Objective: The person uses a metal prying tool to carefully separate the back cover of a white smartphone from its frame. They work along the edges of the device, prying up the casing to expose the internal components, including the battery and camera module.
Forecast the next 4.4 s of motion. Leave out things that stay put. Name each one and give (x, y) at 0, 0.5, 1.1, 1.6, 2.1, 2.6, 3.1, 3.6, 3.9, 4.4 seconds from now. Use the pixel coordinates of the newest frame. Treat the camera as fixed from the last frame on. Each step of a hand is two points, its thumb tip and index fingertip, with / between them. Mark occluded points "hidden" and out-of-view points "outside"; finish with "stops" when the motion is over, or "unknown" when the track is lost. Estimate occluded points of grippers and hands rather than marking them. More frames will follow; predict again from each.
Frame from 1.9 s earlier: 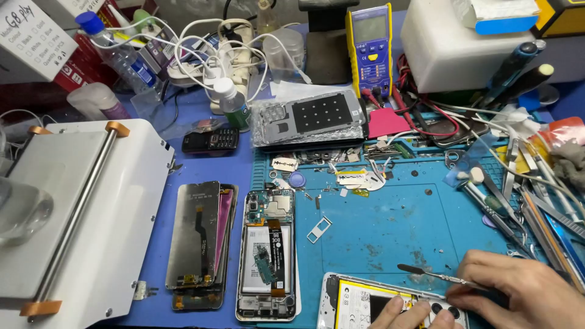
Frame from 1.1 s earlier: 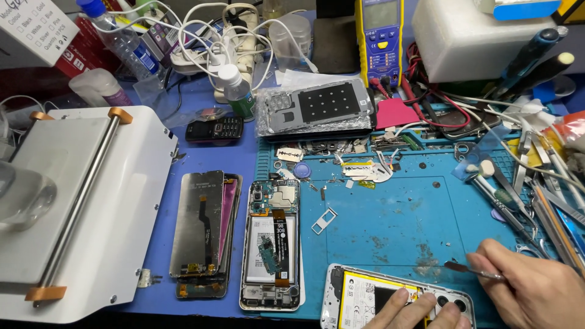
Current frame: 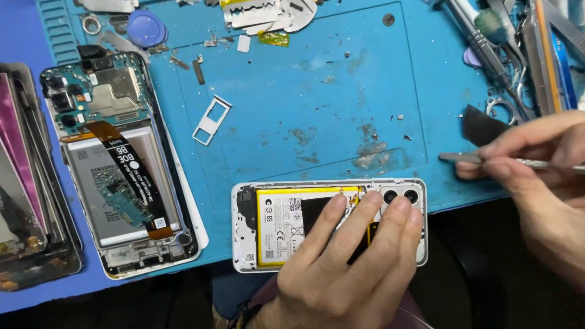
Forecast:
thin metal prying tool: (516, 163) (455, 213) (453, 201) (456, 195) (454, 196) (465, 241) (476, 238) (458, 197) (450, 195) (438, 193)
left hand: (405, 226)/(420, 214) (404, 221)/(421, 211) (407, 221)/(420, 206) (405, 216)/(419, 208) (408, 216)/(420, 210) (400, 214)/(416, 203) (406, 216)/(415, 205) (410, 219)/(417, 206) (407, 220)/(418, 207) (407, 226)/(422, 211)
right hand: (495, 169)/(487, 171) (480, 246)/(459, 226) (462, 227)/(483, 226) (475, 220)/(488, 213) (488, 228)/(487, 208) (445, 229)/(473, 230) (447, 225)/(475, 230) (483, 228)/(478, 209) (493, 208)/(478, 196) (472, 208)/(481, 211)

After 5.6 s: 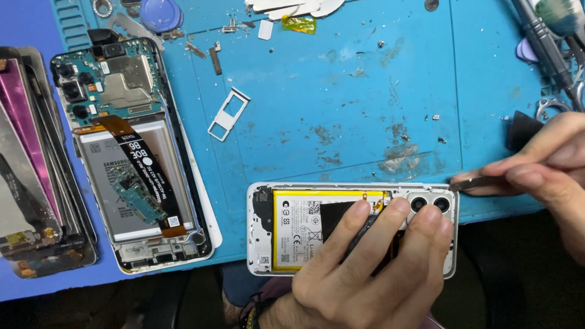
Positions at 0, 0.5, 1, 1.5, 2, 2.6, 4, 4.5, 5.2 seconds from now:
thin metal prying tool: (503, 181) (500, 190) (495, 188) (492, 213) (486, 208) (470, 203) (487, 211) (484, 208) (484, 204)
left hand: (430, 234)/(447, 225) (432, 249)/(447, 227) (429, 238)/(443, 224) (433, 230)/(446, 226) (430, 228)/(440, 225) (431, 237)/(442, 227) (434, 227)/(443, 227) (432, 231)/(443, 226) (432, 226)/(439, 224)
right hand: (527, 159)/(508, 170) (523, 183)/(491, 182) (526, 177)/(492, 179) (503, 234)/(489, 204) (508, 211)/(501, 192) (506, 229)/(508, 211) (514, 234)/(505, 207) (507, 247)/(530, 231) (510, 226)/(494, 199)

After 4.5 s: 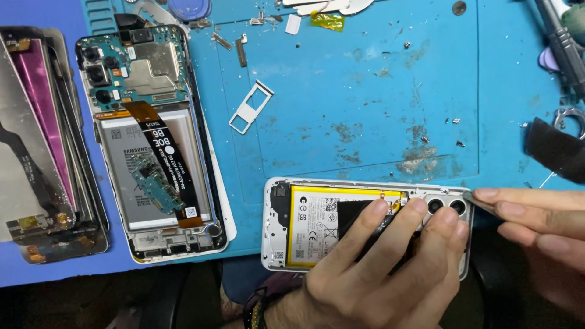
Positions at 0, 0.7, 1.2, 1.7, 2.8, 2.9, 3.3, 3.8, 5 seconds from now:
thin metal prying tool: (494, 210) (491, 207) (483, 204) (483, 205) (501, 196) (493, 198) (481, 197) (480, 197) (504, 199)
right hand: (516, 250)/(542, 234) (517, 229)/(501, 202) (513, 227)/(519, 206) (489, 231)/(483, 207) (518, 187)/(490, 183) (519, 186)/(494, 184) (514, 201)/(518, 189) (505, 197)/(499, 188) (512, 194)/(493, 191)

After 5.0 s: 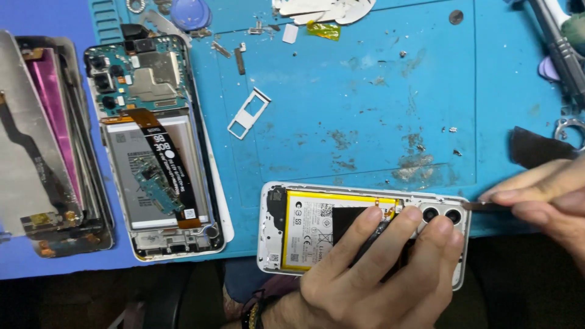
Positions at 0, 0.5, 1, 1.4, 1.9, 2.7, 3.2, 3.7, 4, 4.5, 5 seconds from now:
white smartphone with yellow-edged battery: (363, 235) (361, 233) (360, 232) (357, 230) (358, 231) (358, 226) (356, 226) (361, 229) (362, 235) (373, 241) (386, 248)
thin metal prying tool: (507, 208) (503, 203) (501, 195) (482, 198) (463, 205) (460, 197) (458, 196) (465, 197) (526, 159) hidden hidden
curved strip of black plastic film: (546, 150) (546, 150) (546, 150) (546, 150) (546, 150) (546, 150) (546, 150) (546, 150) (546, 150) (566, 150) (578, 150)
left hand: (439, 232)/(452, 237) (435, 243)/(452, 232) (436, 245)/(455, 233) (437, 249)/(454, 231) (436, 243)/(455, 231) (434, 239)/(453, 228) (436, 239)/(455, 227) (441, 241)/(457, 232) (446, 253)/(468, 244) unknown
right hand: (515, 203)/(496, 200) (515, 196)/(498, 196) (505, 193)/(494, 193) (498, 202)/(497, 197) (483, 213)/(484, 209) (481, 206)/(481, 201) (483, 209)/(489, 197) (481, 217)/(472, 195) (555, 172)/(561, 169) (463, 195)/(467, 179) outside/(560, 148)

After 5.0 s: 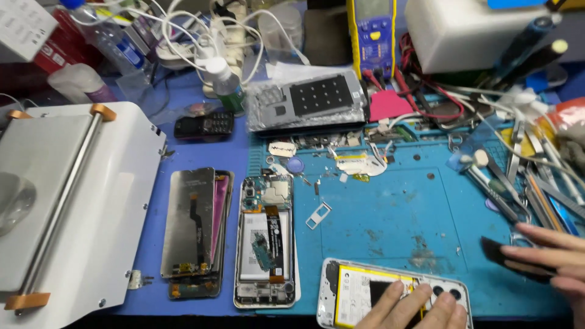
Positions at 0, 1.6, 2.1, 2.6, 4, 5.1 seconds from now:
white smartphone with yellow-edged battery: (395, 300) outside outside outside outside outside
crumpled grey rag: hidden (458, 238) (444, 265) outside (419, 255) (575, 154)
curved strip of black plastic film: (514, 259) hidden hidden (527, 261) stops
left hand: (449, 313)/(459, 307) outside unknown
right hand: (556, 262)/(521, 267) (479, 244)/(454, 223) (481, 258)/(479, 261) outside (442, 250)/(394, 231) outside

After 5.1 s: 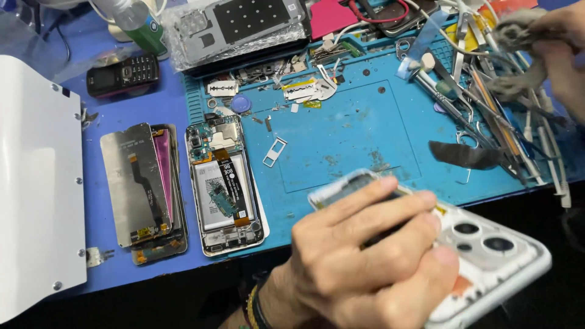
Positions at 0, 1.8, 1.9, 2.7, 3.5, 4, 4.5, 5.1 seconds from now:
white smartphone with yellow-edged battery: (430, 247) (404, 184) (414, 208) (382, 204) (376, 193) (371, 188) stops
thin metal prying tool: hidden hidden hidden hidden hidden (495, 201) (447, 208) (453, 212)
crumpled grey rag: (519, 53) hidden (522, 48) (505, 73) (505, 73) hidden hidden hidden
left hand: (458, 266)/(436, 263) (437, 183)/(417, 215) (451, 262)/(438, 250) (416, 236)/(414, 240) (413, 220)/(417, 203) (418, 215)/(425, 197) (415, 208)/(418, 195) (417, 212)/(418, 197)

